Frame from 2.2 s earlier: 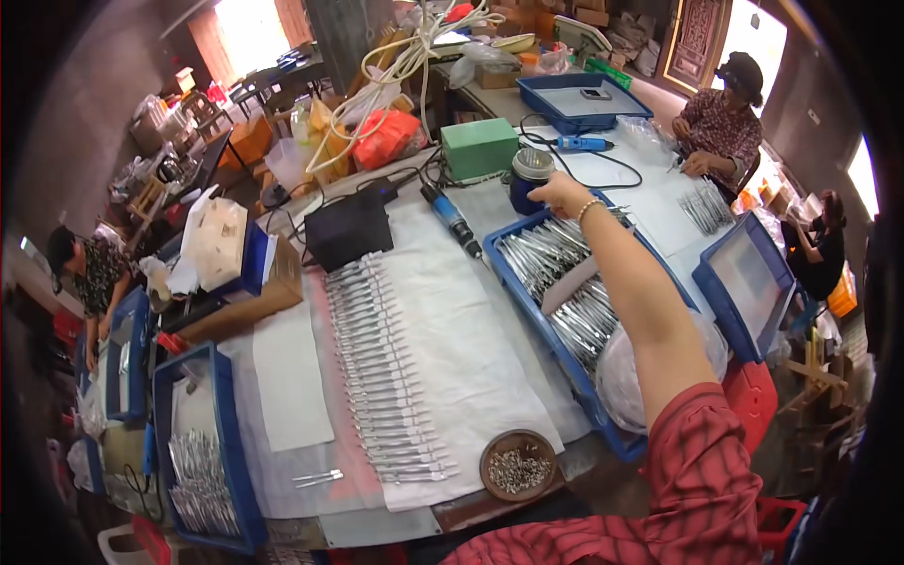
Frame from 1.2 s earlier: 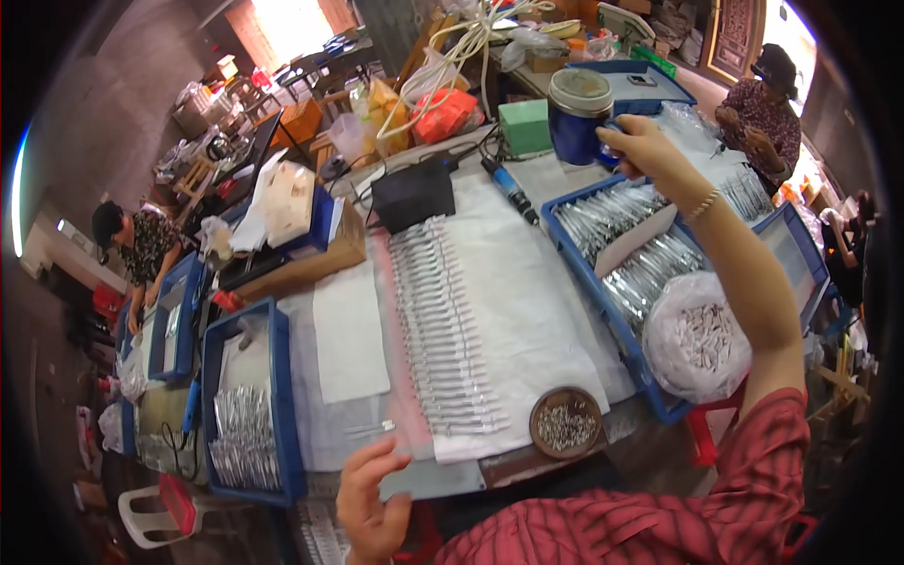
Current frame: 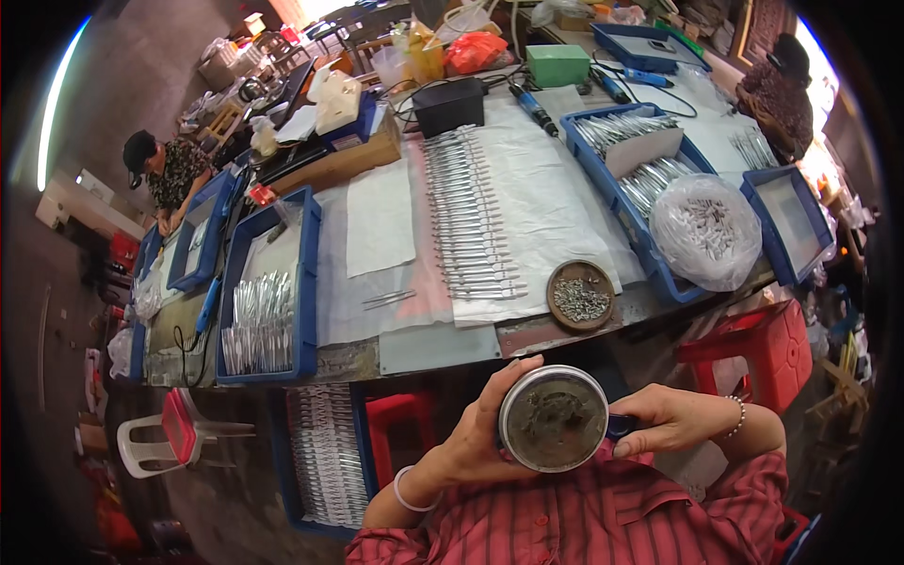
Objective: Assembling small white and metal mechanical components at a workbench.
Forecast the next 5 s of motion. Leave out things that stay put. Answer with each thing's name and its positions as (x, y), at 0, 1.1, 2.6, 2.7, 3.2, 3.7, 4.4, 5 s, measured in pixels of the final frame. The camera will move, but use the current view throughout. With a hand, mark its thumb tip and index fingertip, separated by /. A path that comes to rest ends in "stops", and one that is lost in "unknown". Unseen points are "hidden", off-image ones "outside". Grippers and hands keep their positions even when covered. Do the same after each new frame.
blue metal mug: (555, 421) (680, 408) (699, 390) (697, 391) (696, 386) (690, 382) (591, 396) (582, 369)
round mug lid: (554, 418) (528, 327) (520, 377) (522, 376) (514, 376) (504, 378) (584, 391) (589, 366)
left hand: (550, 469)/(522, 363) (486, 290)/(561, 263) (490, 347)/(542, 343) (490, 345)/(544, 343) (480, 347)/(535, 341) (465, 350)/(524, 340) (599, 456)/(586, 343) (614, 419)/(635, 330)
right hand: (618, 457)/(614, 437) (749, 453)/(750, 417) (783, 422)/(781, 434) (786, 424)/(784, 436) (785, 418)/(782, 434) (783, 410)/(777, 432) (678, 424)/(687, 394) (640, 389)/(643, 380)

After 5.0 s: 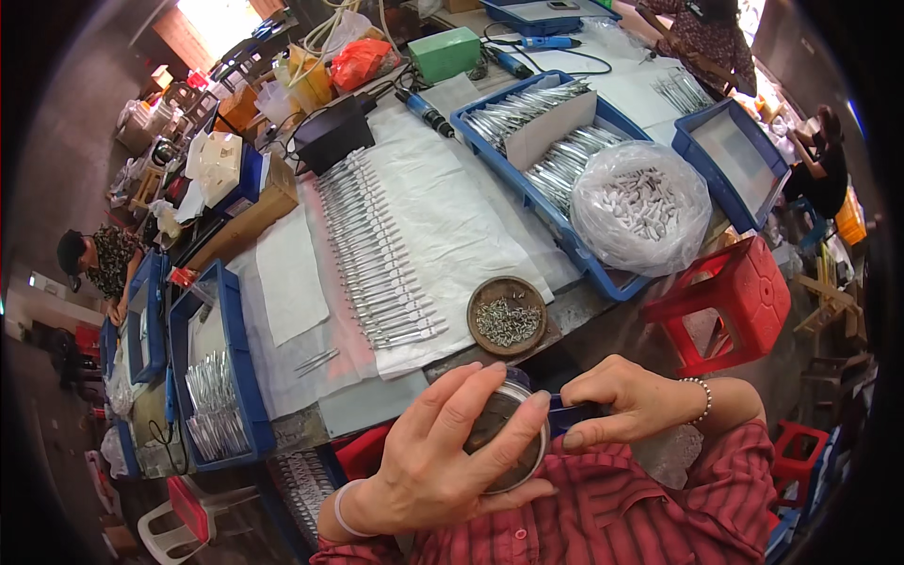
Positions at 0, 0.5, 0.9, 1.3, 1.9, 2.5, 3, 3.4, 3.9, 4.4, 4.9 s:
blue metal mug: (506, 424) (455, 89) (450, 26) (441, 63) (462, 73) (477, 68) (482, 73) (475, 68) stops
round mug lid: (500, 438) (498, 82) (474, 13) (457, 52) (473, 63) (493, 57) stops
left hand: (541, 486)/(540, 404) (372, 453)/(341, 394) (379, 432)/(373, 406) (366, 421)/(362, 400) (380, 402)/(373, 383) (381, 402)/(374, 380) (379, 408)/(372, 385) (384, 404)/(375, 381) (377, 405)/(365, 385) (372, 402)/(360, 380) (354, 347)/(343, 302)
right hand: (567, 449)/(576, 427) (546, 111)/(551, 154) (478, 29)/(485, 52) (463, 59)/(470, 80) (488, 72)/(489, 83) (501, 79)/(499, 81) (514, 79)/(518, 80) (508, 69)/(510, 70) (451, 102)/(447, 93) (460, 114)/(458, 98) (485, 65)/(490, 65)

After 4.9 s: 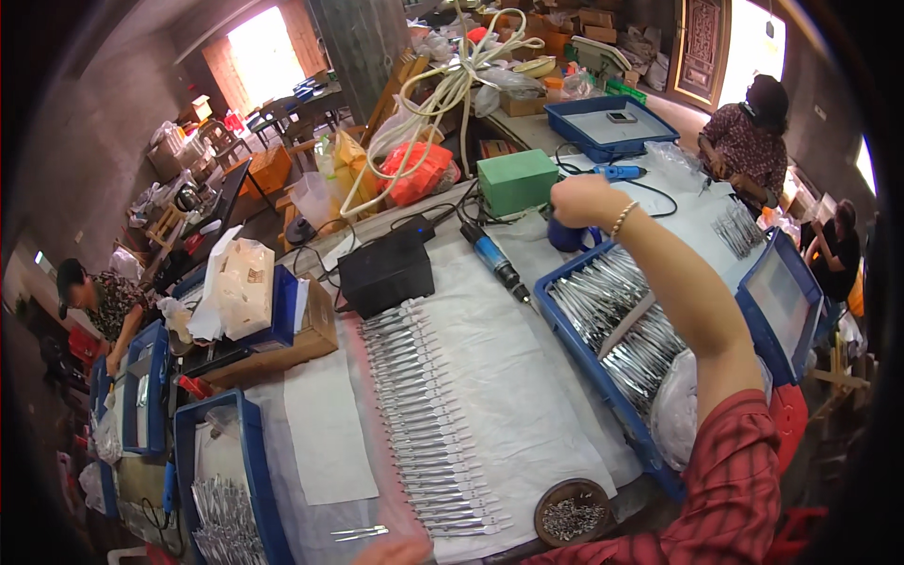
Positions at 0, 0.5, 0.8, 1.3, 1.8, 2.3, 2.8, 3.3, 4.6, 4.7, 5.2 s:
blue metal mug: (569, 229) (565, 217) (574, 194) (551, 226) stops
round mug lid: (569, 195) (566, 196) (575, 171) (551, 203) stops
left hand: outside/(426, 545) (530, 255)/(523, 239) (552, 261)/(538, 234) (531, 278)/(520, 226) (519, 263)/(514, 238) (482, 326)/(493, 291) (431, 505)/(435, 469) outside outside outside outside
right hand: (569, 211)/(573, 209) (577, 231)/(588, 226) (586, 203)/(597, 211) (572, 235)/(584, 236) (592, 220)/(591, 219) (586, 223)/(587, 218) (584, 227)/(587, 214) (600, 215)/(599, 193) (633, 546)/(632, 544) (632, 547)/(631, 545) (620, 542)/(619, 541)

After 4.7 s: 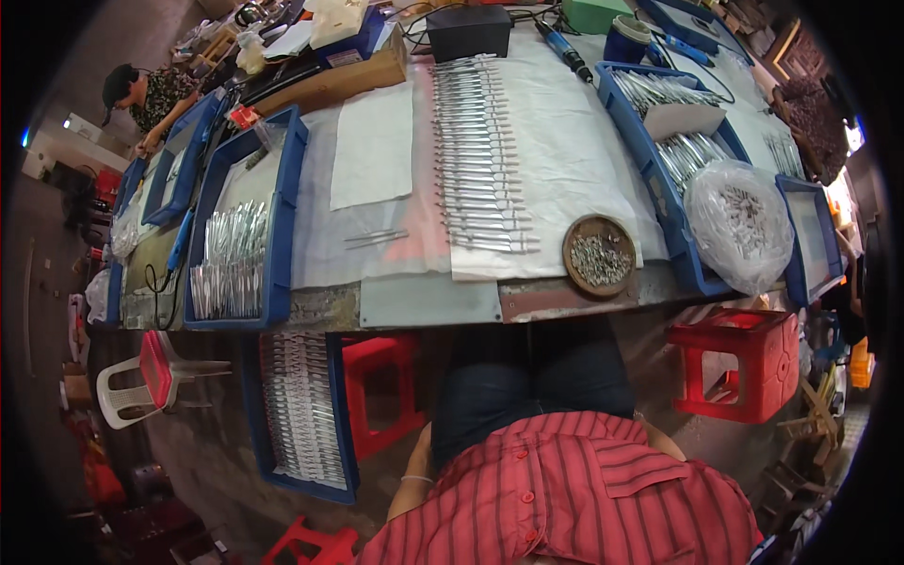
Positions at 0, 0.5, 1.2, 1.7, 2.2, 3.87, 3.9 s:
left hand: (434, 439)/(434, 436) (449, 410)/(456, 408) (425, 457)/(424, 451) (421, 471)/(419, 466) (443, 401)/(442, 388) (384, 244)/(385, 227) (381, 243)/(382, 225)
right hand: (616, 415)/(614, 414) (608, 400)/(607, 402) (617, 417)/(615, 418) (624, 421)/(622, 424) (627, 373)/(634, 369) (595, 356)/(594, 345) (600, 351)/(601, 342)

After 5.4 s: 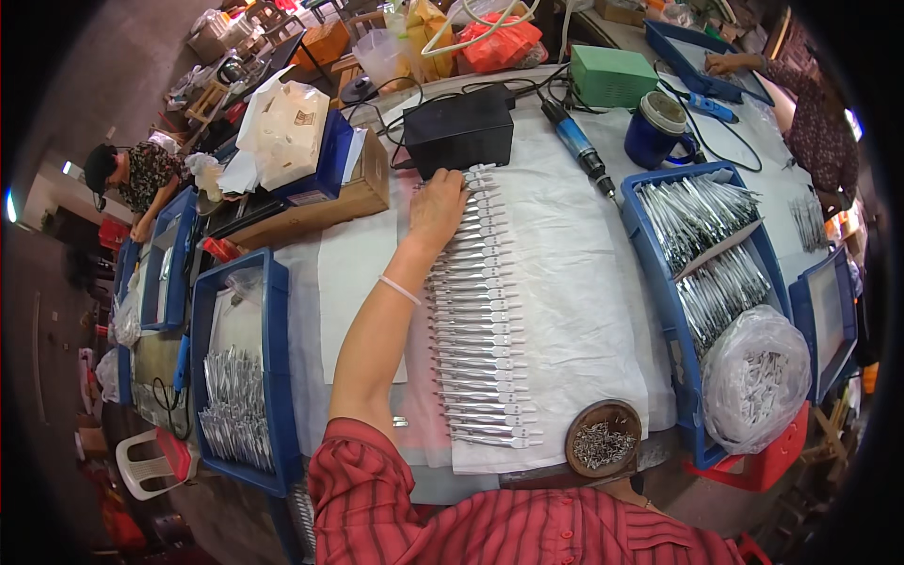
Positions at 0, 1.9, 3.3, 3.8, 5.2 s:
thin metal piece with white tip: (398, 424) (394, 421) (514, 506) (512, 487) (558, 509)
left hand: (467, 192)/(460, 186) (391, 425)/(393, 419) (480, 508)/(476, 503) (521, 508)/(518, 493) (555, 517)/(557, 517)

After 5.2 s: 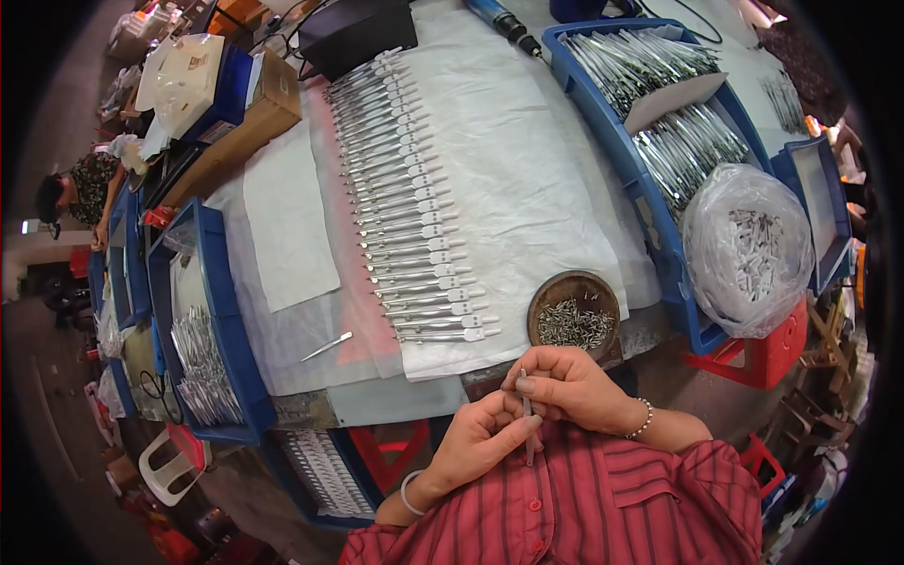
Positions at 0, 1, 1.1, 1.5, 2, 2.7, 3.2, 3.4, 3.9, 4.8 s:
thin metal piece with white tip: (528, 412) (491, 398) (489, 399) (489, 407) (485, 413) (505, 404) (493, 408) (500, 395) (511, 392) (526, 386)
left hand: (530, 423)/(532, 422) (322, 545)/(369, 527) outside unknown
right hand: (523, 380)/(514, 388) (486, 380)/(488, 384) (483, 386)/(485, 391) (480, 387)/(487, 393) (477, 394)/(480, 396) (513, 359)/(514, 367) (499, 375)/(496, 379) (493, 381)/(495, 386) (504, 368)/(503, 367) (516, 354)/(514, 362)

